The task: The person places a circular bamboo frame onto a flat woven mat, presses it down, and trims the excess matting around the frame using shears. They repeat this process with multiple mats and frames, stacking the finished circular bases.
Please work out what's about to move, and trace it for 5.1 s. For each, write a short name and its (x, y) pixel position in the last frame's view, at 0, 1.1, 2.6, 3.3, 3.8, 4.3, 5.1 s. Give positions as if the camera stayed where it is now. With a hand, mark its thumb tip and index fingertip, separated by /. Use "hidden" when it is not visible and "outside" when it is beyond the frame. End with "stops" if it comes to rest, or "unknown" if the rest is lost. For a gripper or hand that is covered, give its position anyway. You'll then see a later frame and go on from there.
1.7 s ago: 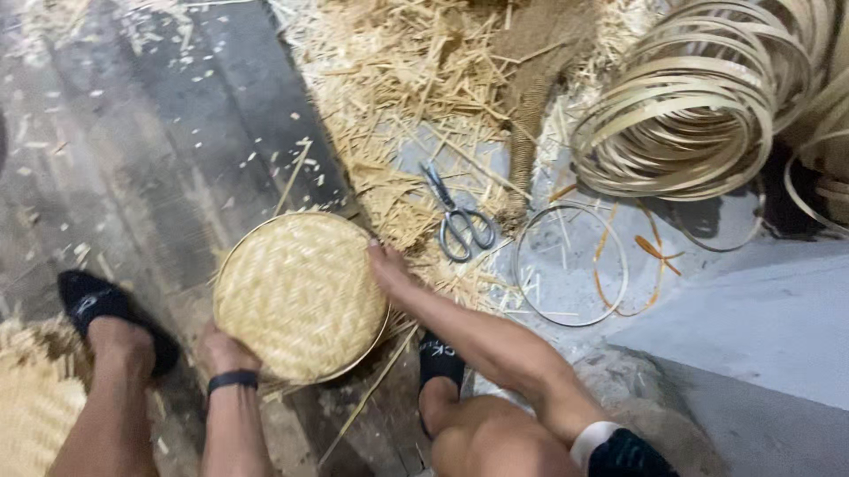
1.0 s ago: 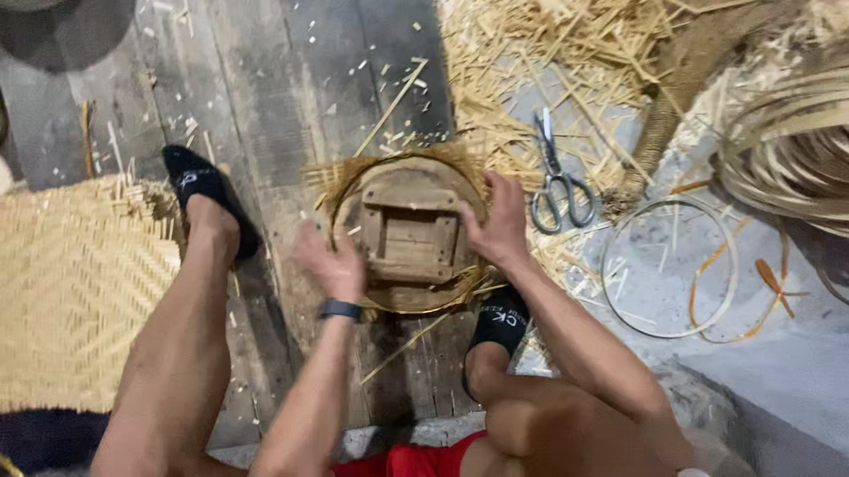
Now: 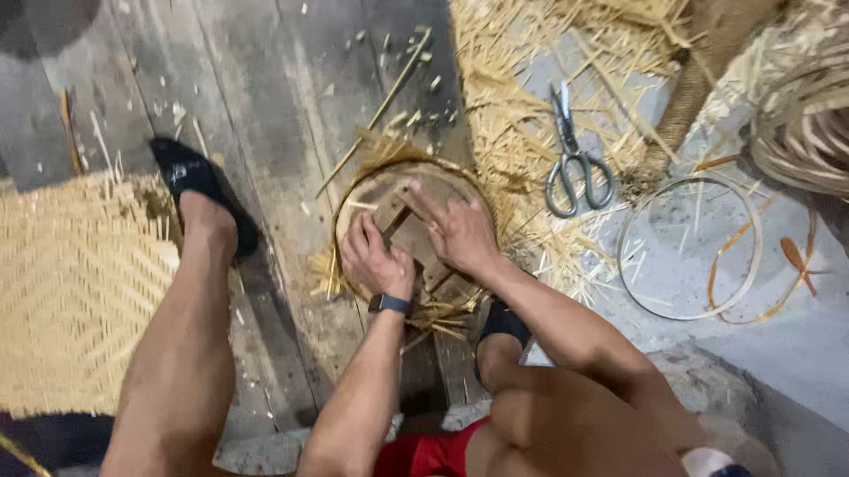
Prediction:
metal shears: (573, 156) (490, 218) (513, 189) (514, 196) (530, 219) (521, 187) (522, 182)
left hand: (390, 247)/(365, 209) (433, 216)/(383, 189) (472, 223)/(419, 179) (471, 242)/(435, 183) (474, 240)/(437, 184) (472, 248)/(442, 187) (461, 241)/(416, 197)
right hand: (426, 225)/(413, 179) (482, 244)/(494, 253) (521, 210)/(539, 186) (524, 216)/(543, 204) (537, 236)/(557, 237) (523, 196)/(546, 193) (528, 201)/(540, 179)

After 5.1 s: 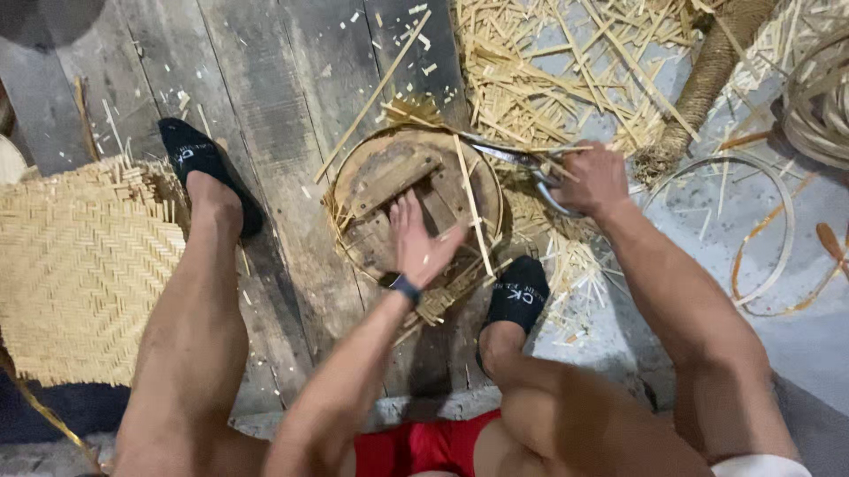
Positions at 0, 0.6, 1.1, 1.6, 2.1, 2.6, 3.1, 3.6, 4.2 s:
round woven bamboo tray: (418, 212) (419, 206) (421, 206) (412, 210) (404, 208) (415, 197) (410, 196) (415, 205) (419, 209)
round wooden mold: (418, 209) (419, 206) (420, 206) (411, 210) (403, 208) (413, 198) (407, 195) (414, 205) (418, 209)
metal shears: (531, 164) (494, 146) (506, 146) (515, 160) (510, 153) (533, 149) (516, 143) (523, 154) (487, 142)
left hand: (465, 226)/(420, 180) (483, 229)/(440, 185) (468, 260)/(449, 200) (433, 266)/(439, 210) (460, 224)/(412, 164) (456, 242)/(448, 169) (471, 203)/(410, 171) (475, 234)/(428, 185) (467, 255)/(436, 196)
right hand: (537, 184)/(551, 161) (525, 165)/(552, 162) (520, 156)/(546, 148) (531, 170)/(548, 161) (534, 164)/(546, 163) (540, 152)/(555, 147) (539, 156)/(559, 148) (528, 163)/(548, 150) (507, 155)/(532, 130)

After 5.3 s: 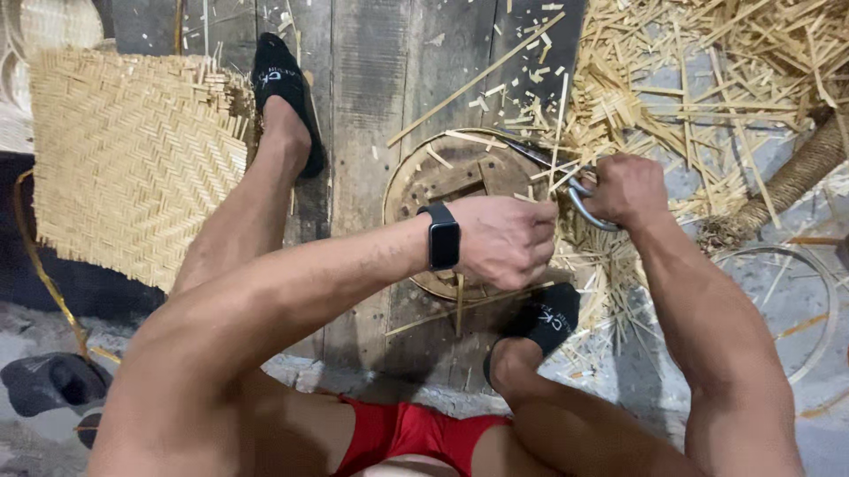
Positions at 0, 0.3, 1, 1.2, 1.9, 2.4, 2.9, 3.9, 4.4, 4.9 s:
round woven bamboo tray: (468, 216) (468, 216) (476, 224) (477, 225) (487, 206) (487, 206) (480, 187) outside stops
round wooden mold: (468, 212) (468, 212) (479, 228) (478, 229) (483, 205) (482, 200) (509, 190) (601, 245) (516, 210) (443, 193)
metal shears: (564, 176) (647, 134) (679, 178) stops
square woven bamboo mat: (135, 166) (135, 166) (135, 166) (135, 166) (135, 166) (135, 166) (135, 166) (135, 166) (130, 156) outside
left hand: (516, 264)/(513, 246) (503, 242)/(508, 227) (522, 164)/(513, 158) (525, 161)/(515, 149) (413, 165)/(404, 162) (433, 266)/(425, 265) (433, 239)/(410, 223) (398, 58)/(375, 37) (236, 196)/(192, 173) (78, 144)/(55, 123)
right hand: (581, 183)/(604, 182) (620, 165)/(643, 159) (542, 236)/(545, 240) (540, 235)/(545, 240) (560, 238)/(561, 237) (543, 254)/(549, 261) (476, 208)/(489, 179) (695, 262)/(661, 213) (629, 222)/(591, 200) (538, 235)/(525, 263)

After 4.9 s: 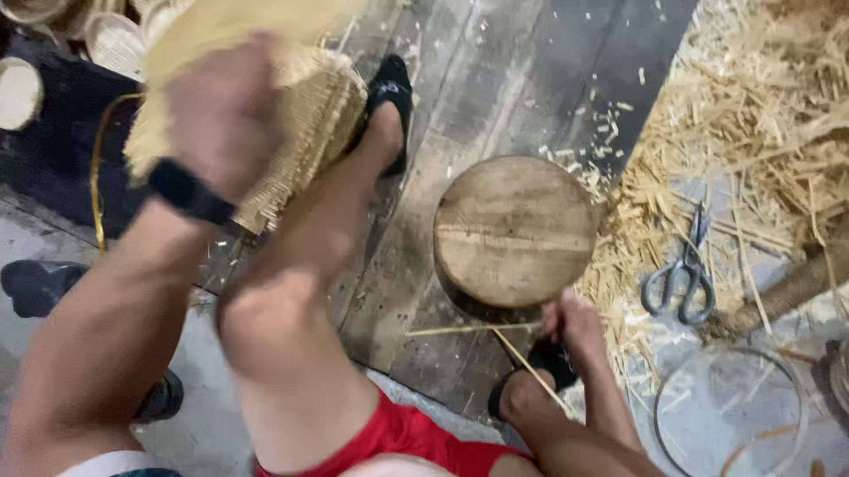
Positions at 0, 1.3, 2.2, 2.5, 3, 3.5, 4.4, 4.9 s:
square woven bamboo mat: (239, 46) (564, 272) (470, 228) (477, 237) (515, 250) stops
thin bamboo hoop: (728, 417) (728, 417) (728, 417) outside (638, 352) (607, 332) outside (573, 410)
left hand: (275, 101)/(270, 82) (505, 317)/(512, 310) (413, 228)/(390, 207) (425, 224)/(393, 186) (559, 161)/(587, 207) (488, 210)/(510, 223) (574, 257)/(544, 344) (556, 247)/(556, 294)
right hand: (566, 294)/(546, 318) (503, 299)/(504, 273) (650, 422)/(664, 429) outside/(724, 474) outside (843, 379)/(765, 369) (545, 343)/(619, 350) (611, 327)/(657, 318)

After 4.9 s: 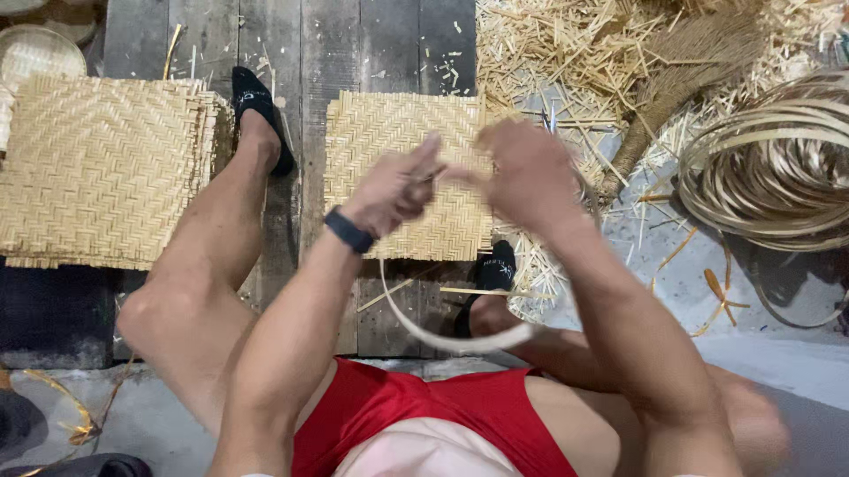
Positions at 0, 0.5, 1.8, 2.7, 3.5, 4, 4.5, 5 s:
square woven bamboo mat: (405, 176) (405, 176) (405, 176) (405, 176) (405, 176) (418, 185) (419, 185) (419, 192)
thin bamboo hoop: (478, 252) (454, 175) (412, 185) (412, 185) (411, 188) (420, 187) (419, 183) (418, 191)
left hand: (407, 127)/(426, 167) (347, 84)/(354, 112) (339, 192)/(333, 177) (340, 190)/(337, 188) (343, 189)/(335, 185) (412, 121)/(399, 130) (422, 119)/(417, 118) (420, 121)/(409, 141)
right hand: (463, 161)/(493, 147) (578, 118)/(543, 127) (485, 188)/(486, 180) (482, 191)/(488, 187) (477, 196)/(503, 174) (413, 262)/(400, 212) (381, 266)/(389, 224) (442, 130)/(443, 136)

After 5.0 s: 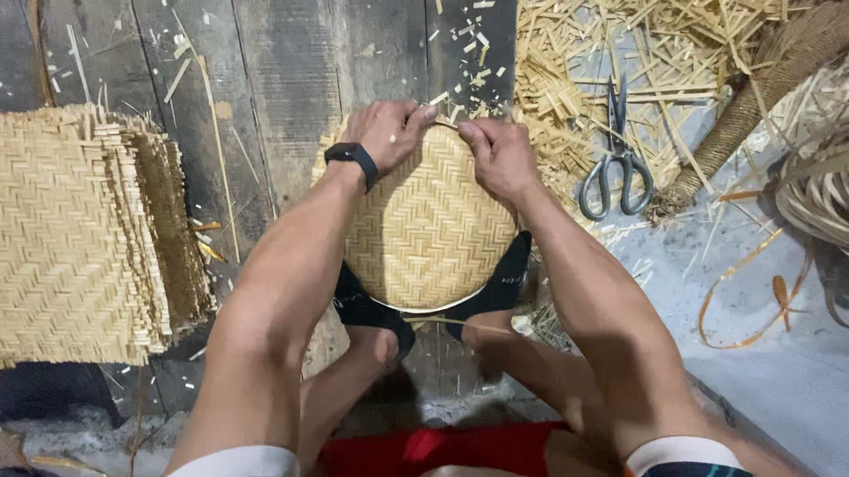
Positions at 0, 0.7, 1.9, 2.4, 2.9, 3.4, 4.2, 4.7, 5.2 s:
round wooden mold: hidden hidden hidden hidden hidden hidden hidden (452, 183) (437, 196)
square woven bamboo mat: (430, 215) (422, 218) (429, 210) (431, 204) (418, 281) (418, 281) (424, 165) (449, 176) (431, 195)
thin bamboo hoop: (430, 216) (420, 223) (429, 214) (430, 210) (418, 270) (418, 270) (422, 186) (454, 196) (438, 201)
left hand: (428, 109)/(413, 131) (440, 118)/(420, 137) (331, 145)/(344, 177) (335, 138)/(349, 180) (234, 148)/(254, 155) unknown
right hand: (461, 126)/(461, 128) (499, 149)/(495, 174) (338, 137)/(394, 149) (386, 298)/(378, 268) (522, 264)/(538, 235) (475, 273)/(470, 252) (485, 171)/(497, 172) (595, 177)/(555, 167) (457, 200)/(454, 153)

